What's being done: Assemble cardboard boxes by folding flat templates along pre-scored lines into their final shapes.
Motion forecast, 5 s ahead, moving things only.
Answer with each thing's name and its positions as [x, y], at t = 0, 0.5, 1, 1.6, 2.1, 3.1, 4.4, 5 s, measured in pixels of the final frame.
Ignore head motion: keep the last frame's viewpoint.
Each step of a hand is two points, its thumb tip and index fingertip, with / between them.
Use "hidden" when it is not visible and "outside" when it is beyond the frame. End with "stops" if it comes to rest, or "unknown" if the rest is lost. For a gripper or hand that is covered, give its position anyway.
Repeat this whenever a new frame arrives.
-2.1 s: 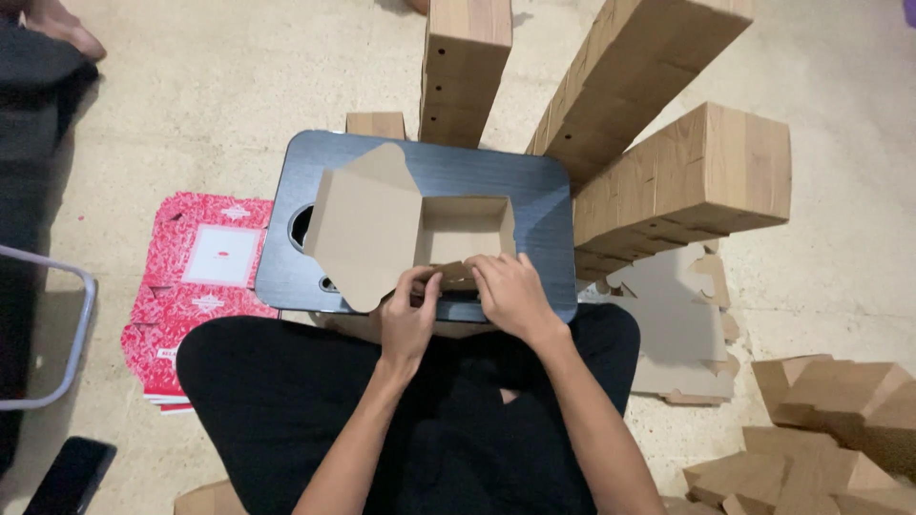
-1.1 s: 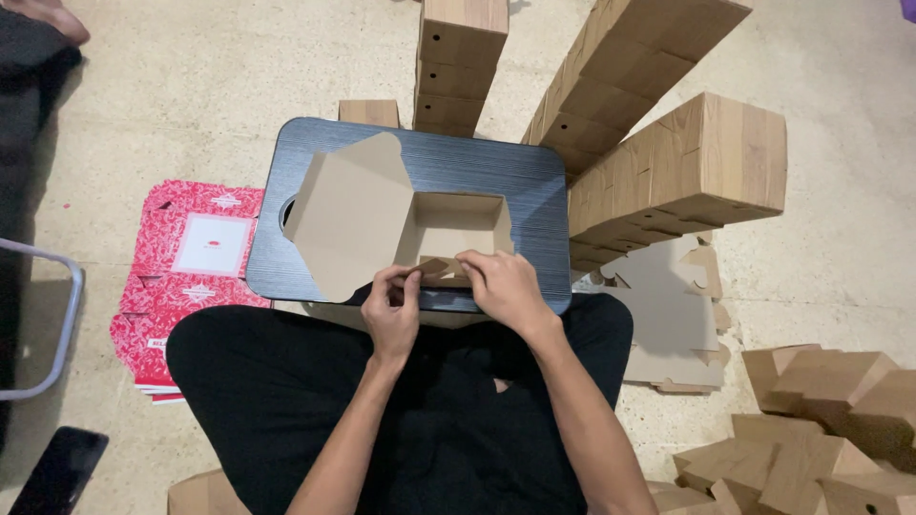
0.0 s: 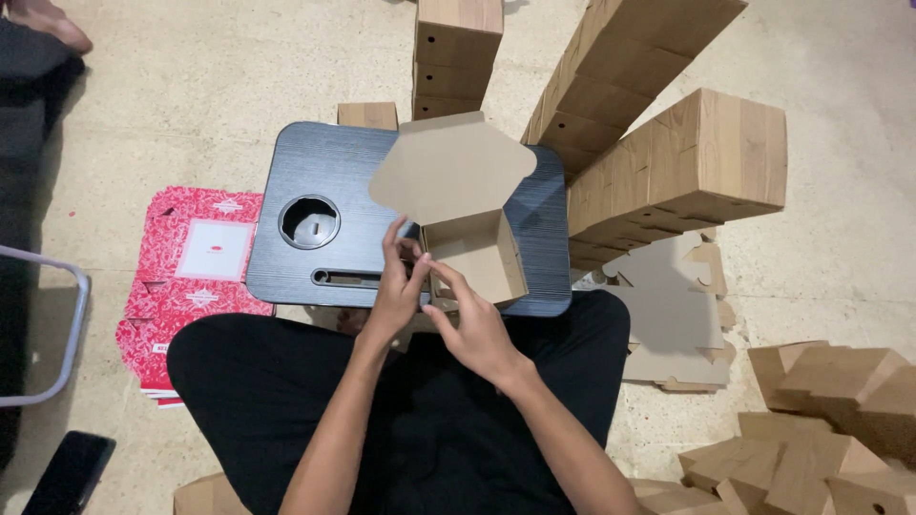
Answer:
wood-grain cardboard box: [471, 255] [473, 261] [473, 249] [466, 238] [464, 231] [461, 214] stops
left hand: [425, 253]/[406, 217] [413, 229]/[388, 206] [384, 210]/[408, 194] [405, 205]/[402, 173] [412, 209]/[416, 191] [413, 217]/[412, 178] [420, 247]/[419, 220] [427, 245]/[426, 233]
right hand: [427, 303]/[428, 259] [541, 205]/[558, 194] [547, 217]/[532, 203] [535, 191]/[529, 166] [491, 205]/[505, 171] [483, 227]/[502, 183] [491, 238]/[493, 211] [488, 239]/[496, 208]

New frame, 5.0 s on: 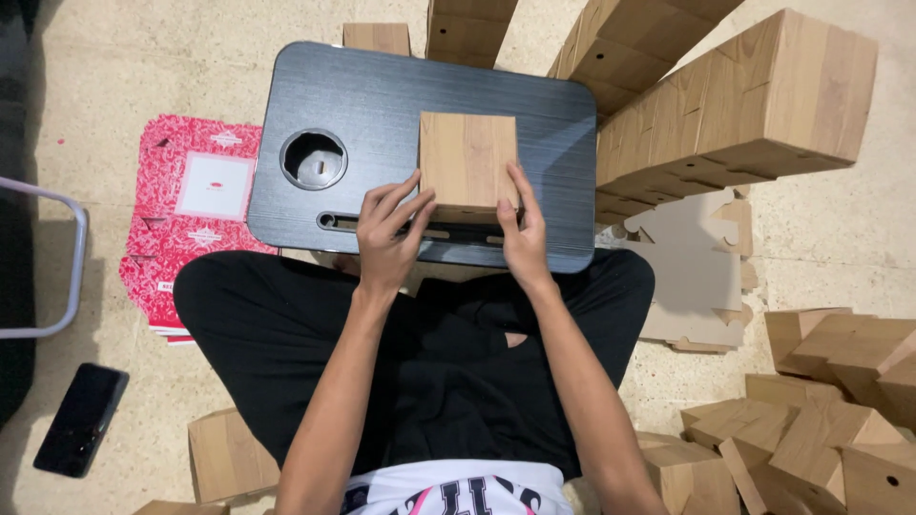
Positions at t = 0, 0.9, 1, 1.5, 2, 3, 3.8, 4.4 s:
wood-grain cardboard box: [468, 166] [460, 178] [459, 180] [467, 243] [690, 389] [774, 303] [816, 277] [816, 277]
left hand: [435, 203]/[433, 190] [406, 163]/[402, 133] [402, 166]/[401, 133] [424, 230]/[397, 184] [416, 254]/[418, 221] [398, 244]/[395, 211] [398, 240]/[395, 206] [398, 234]/[395, 200]
right hand: [503, 198]/[513, 162] [502, 157]/[491, 163] [505, 155]/[491, 158] [539, 275]/[521, 233] [695, 385]/[674, 337] [770, 323]/[754, 327] [771, 302]/[785, 302] [770, 302]/[761, 291]

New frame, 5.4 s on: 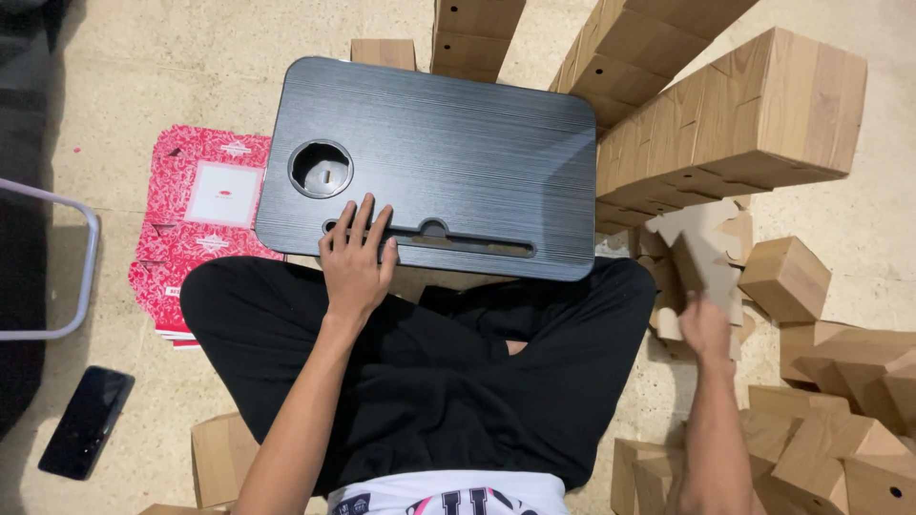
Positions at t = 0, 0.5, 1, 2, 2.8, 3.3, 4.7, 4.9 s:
flat die-cut cardboard box template: [701, 265] [711, 269] hidden [442, 243] [419, 203] [426, 170] [462, 220] [462, 224]
left hand: [393, 239]/[392, 209] [395, 238]/[394, 208] [397, 240]/[398, 209] [334, 244]/[354, 212] [223, 205]/[285, 177] [313, 126]/[271, 89] [457, 191]/[455, 156] [454, 193]/[451, 159]

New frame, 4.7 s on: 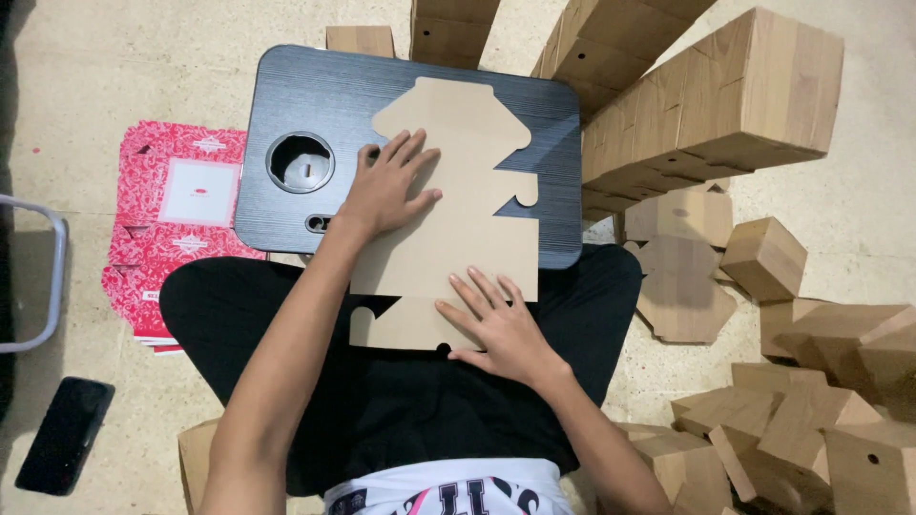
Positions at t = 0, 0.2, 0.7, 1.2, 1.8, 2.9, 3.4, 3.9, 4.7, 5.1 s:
left hand: [442, 193]/[438, 156] [439, 195]/[434, 160] [437, 196]/[434, 160] [435, 192]/[441, 164] [442, 196]/[449, 157] [442, 198]/[456, 155] [443, 195]/[455, 155] [403, 149]/[363, 119] [435, 171]/[430, 132] [431, 161]/[424, 135]
right hand: [449, 363]/[437, 303] [453, 359]/[439, 328] [467, 300]/[456, 289] [521, 175]/[529, 139] [467, 166]/[467, 141] [466, 142]/[473, 121] [445, 180]/[469, 154] [451, 184]/[469, 153] [443, 185]/[469, 153] [442, 187]/[468, 153]

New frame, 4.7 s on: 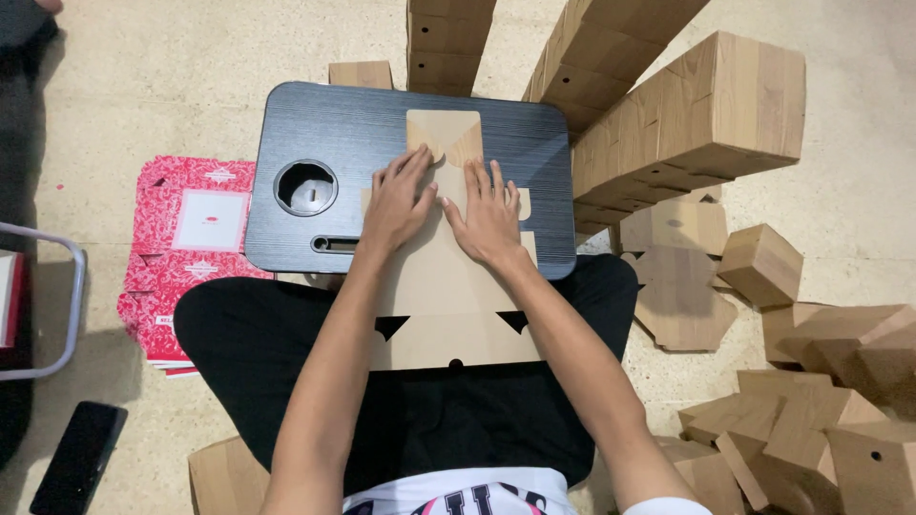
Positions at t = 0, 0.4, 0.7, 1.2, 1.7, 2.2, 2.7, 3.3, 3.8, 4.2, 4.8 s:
left hand: [435, 186]/[428, 150] [431, 177]/[423, 153] [434, 186]/[422, 152] [426, 155]/[416, 131] [449, 196]/[439, 169] [452, 195]/[431, 169] [443, 197]/[433, 169] [444, 202]/[435, 174] [448, 199]/[426, 176] [447, 199]/[435, 173] [449, 201]/[435, 169]
right hand: [443, 198]/[466, 168] [442, 200]/[465, 168] [443, 202]/[450, 167] [444, 206]/[453, 170] [445, 213]/[447, 168] [466, 193]/[501, 162] [462, 148]/[460, 119] [424, 136]/[432, 122] [406, 144]/[415, 127] [435, 144]/[449, 130] [481, 145]/[486, 124]

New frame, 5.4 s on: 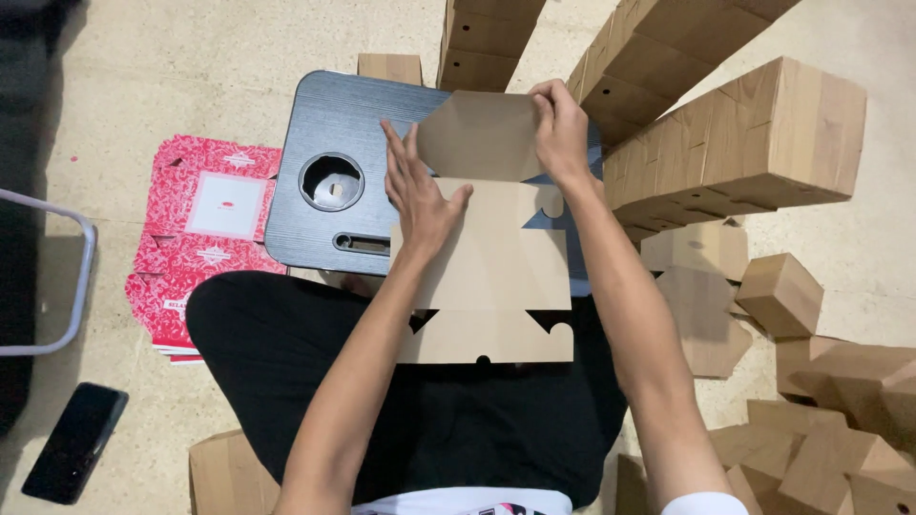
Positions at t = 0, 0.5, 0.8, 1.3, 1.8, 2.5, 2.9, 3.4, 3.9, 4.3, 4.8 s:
flat die-cut cardboard box template: [482, 245] [470, 254] [479, 254] [481, 259] [475, 262] [476, 257] [475, 252] [481, 233] stops
left hand: [470, 191]/[412, 127] [394, 153]/[411, 131] [411, 153]/[427, 153] [467, 215]/[451, 183] [458, 217]/[461, 180] [483, 223]/[464, 178] [467, 246]/[472, 169] [424, 178]/[393, 159] [411, 167]/[412, 153] [457, 224]/[464, 194] [466, 229]/[476, 201]
right hand: [542, 98]/[531, 106] [547, 194]/[523, 187] [540, 233]/[517, 230] [511, 242]/[496, 229] [453, 201]/[464, 178] [550, 208]/[554, 183] [566, 202]/[558, 184] [529, 219]/[552, 187] [530, 219]/[554, 190] [546, 209]/[569, 176] [489, 208]/[493, 187]

